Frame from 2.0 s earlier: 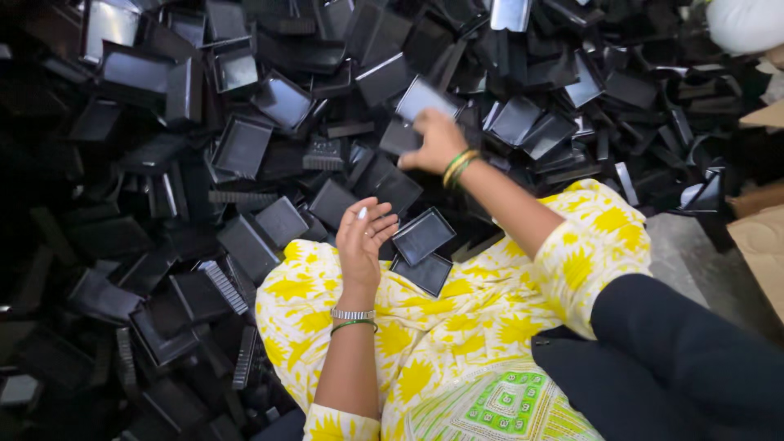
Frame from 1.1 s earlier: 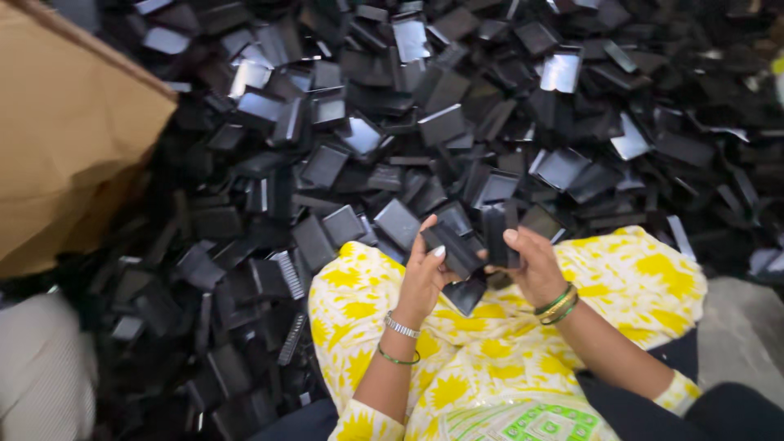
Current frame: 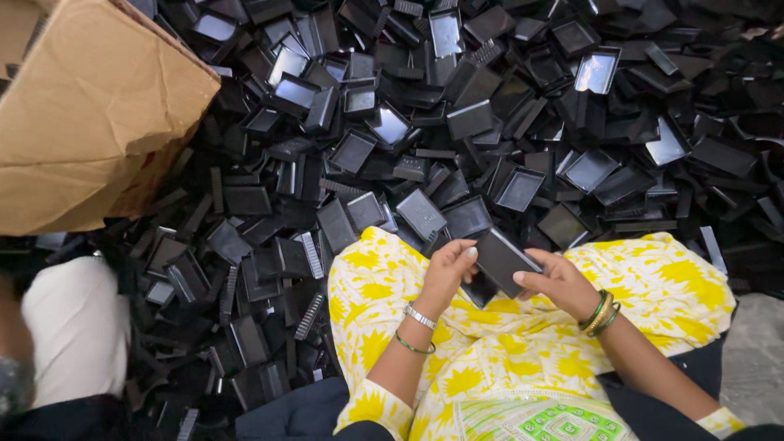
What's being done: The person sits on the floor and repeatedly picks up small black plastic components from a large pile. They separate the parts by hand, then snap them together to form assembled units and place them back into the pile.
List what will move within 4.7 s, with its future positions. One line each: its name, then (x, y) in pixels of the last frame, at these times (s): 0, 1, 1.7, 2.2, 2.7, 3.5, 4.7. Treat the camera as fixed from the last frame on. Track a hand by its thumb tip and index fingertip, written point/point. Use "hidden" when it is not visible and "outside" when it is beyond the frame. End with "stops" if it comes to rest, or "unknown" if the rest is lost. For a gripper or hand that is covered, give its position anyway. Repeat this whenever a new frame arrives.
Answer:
black plastic case half: hidden hidden (431, 246) (428, 257) (454, 246) hidden hidden
ribbed black plastic case half: hidden hidden hidden (448, 251) (476, 244) outside hidden
left hand: (474, 249)/(480, 242) (436, 246)/(440, 234) (415, 246)/(437, 239) (424, 242)/(435, 222) (463, 256)/(461, 232) (433, 234)/(447, 220) (439, 209)/(470, 209)
right hand: (516, 278)/(506, 267) (491, 197)/(508, 192) (423, 280)/(436, 276) (437, 260)/(447, 230) (478, 271)/(477, 237) outside (484, 236)/(477, 231)

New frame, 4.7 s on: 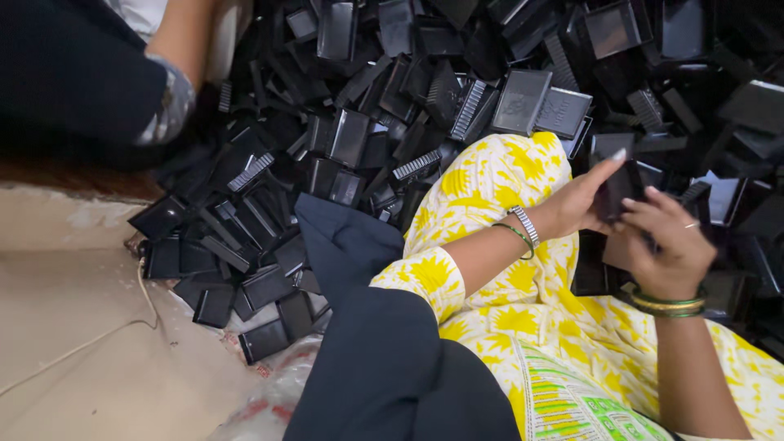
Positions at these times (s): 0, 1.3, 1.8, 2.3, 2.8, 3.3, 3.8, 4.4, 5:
ribbed black plastic case half: hidden hidden (653, 206) (637, 200) (660, 250) hidden hidden hidden hidden
left hand: (613, 158)/(639, 183) (611, 154)/(631, 150) (623, 191)/(640, 165) (624, 199)/(641, 168) (629, 203)/(640, 204) (587, 181)/(598, 167) (585, 210)/(597, 202) (628, 221)/(623, 227) (632, 223)/(642, 204)
right hand: (642, 221)/(645, 212) (774, 260)/outside (662, 236)/(662, 211) (620, 222)/(642, 192) (681, 269)/(667, 279) outside (657, 228)/(659, 227) (705, 166)/(723, 163) (636, 222)/(644, 225)

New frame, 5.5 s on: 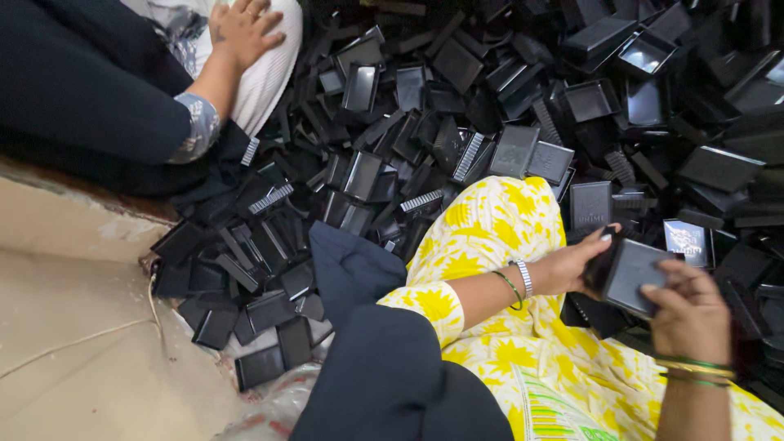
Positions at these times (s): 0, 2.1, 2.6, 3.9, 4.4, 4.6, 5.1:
black plastic case half: hidden hidden (635, 276) (613, 282) (625, 273) (612, 272) hidden
ribbed black plastic case half: hidden hidden hidden (649, 292) (646, 275) (627, 274) (720, 346)
left hand: (608, 240)/(621, 226) (581, 252)/(586, 252) (585, 276)/(589, 266) (617, 261)/(636, 278) (624, 264)/(629, 234) (621, 274)/(628, 245) (599, 268)/(622, 268)

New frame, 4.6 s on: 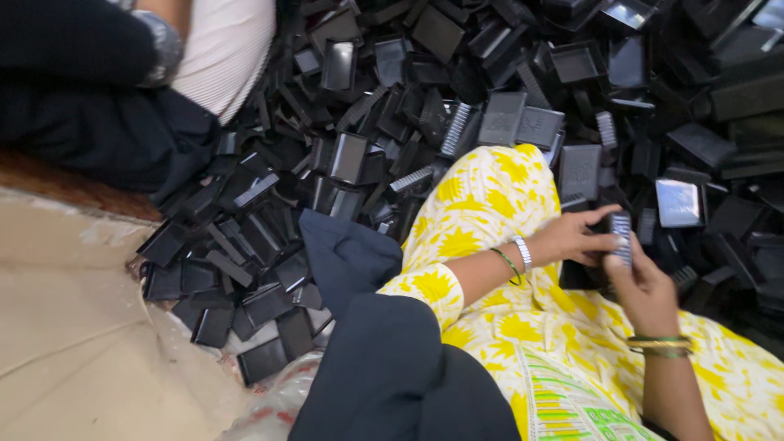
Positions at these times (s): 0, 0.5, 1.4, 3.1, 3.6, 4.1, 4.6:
ribbed black plastic case half: (621, 240) (714, 302) hidden hidden hidden hidden hidden
black plastic case half: hidden hidden (641, 169) (604, 247) hidden hidden hidden
ribbed black plastic case half: hidden hidden hidden (624, 248) outside hidden hidden
left hand: (616, 241)/(621, 211) (594, 237)/(616, 235) (573, 222)/(578, 211) (607, 228)/(620, 219) (569, 211)/(585, 209) (565, 211)/(576, 209) (570, 218)/(579, 215)
right hand: (610, 261)/(622, 234) (745, 338)/(735, 347) (612, 186)/(620, 179) (612, 265)/(621, 237) outside (642, 231)/(646, 223) (674, 221)/(687, 221)

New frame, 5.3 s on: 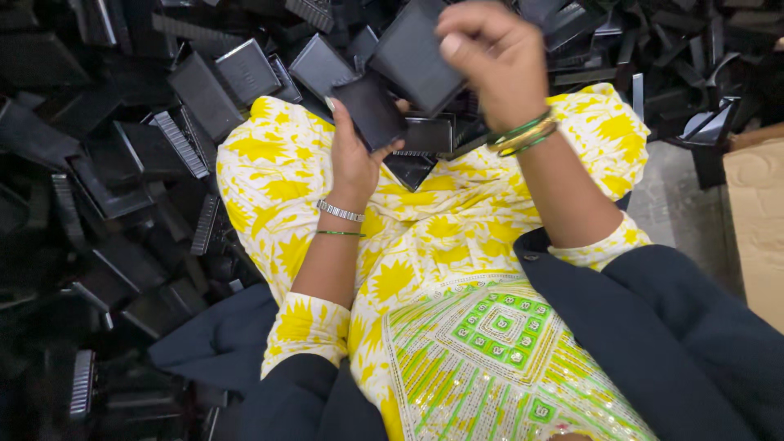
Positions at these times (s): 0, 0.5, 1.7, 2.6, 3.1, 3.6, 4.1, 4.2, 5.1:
ribbed black plastic case half: (420, 55) (403, 98) hidden hidden hidden hidden hidden hidden hidden
ribbed black plastic case half: hidden hidden hidden hidden hidden (471, 73) (445, 100) (445, 100) (432, 74)
left hand: (338, 99)/(374, 88) (390, 110)/(364, 68) (362, 112)/(368, 97) (443, 106)/(421, 92) (430, 80)/(423, 70) (415, 76)/(386, 57) (400, 69)/(397, 46) (390, 69)/(408, 55) (423, 89)/(410, 52)
right hand: (446, 58)/(445, 43) (415, 126)/(407, 84) unknown

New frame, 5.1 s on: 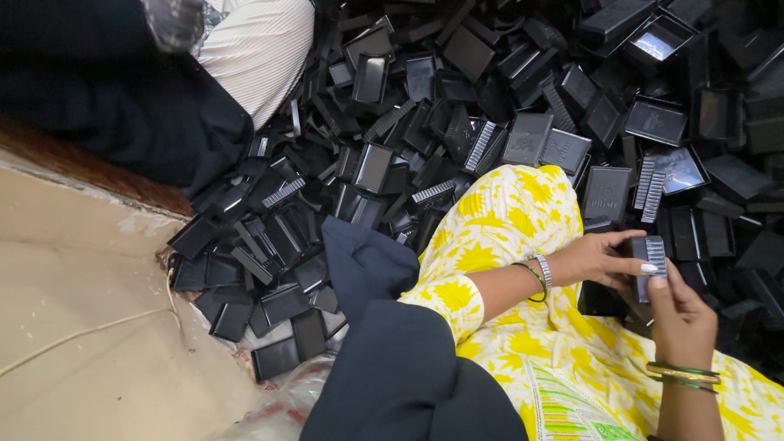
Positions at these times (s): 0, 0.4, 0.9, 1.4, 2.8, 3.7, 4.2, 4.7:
ribbed black plastic case half: (655, 265) (651, 286) hidden hidden hidden hidden hidden hidden
black plastic case half: hidden hidden hidden hidden (638, 239) (620, 265) hidden hidden
ribbed black plastic case half: hidden hidden hidden hidden (721, 275) (636, 271) (610, 281) hidden
left hand: (638, 266)/(647, 238) (637, 253)/(642, 261) (587, 227)/(593, 214) (612, 253)/(616, 238) (637, 238)/(638, 212) (636, 271)/(650, 245) (613, 266)/(619, 271) (586, 224)/(596, 210)
right hand: (650, 281)/(656, 260) (649, 300)/(649, 281) outside (629, 268)/(639, 260) (729, 287)/(733, 276) (639, 286)/(649, 267) (623, 307)/(606, 306) outside

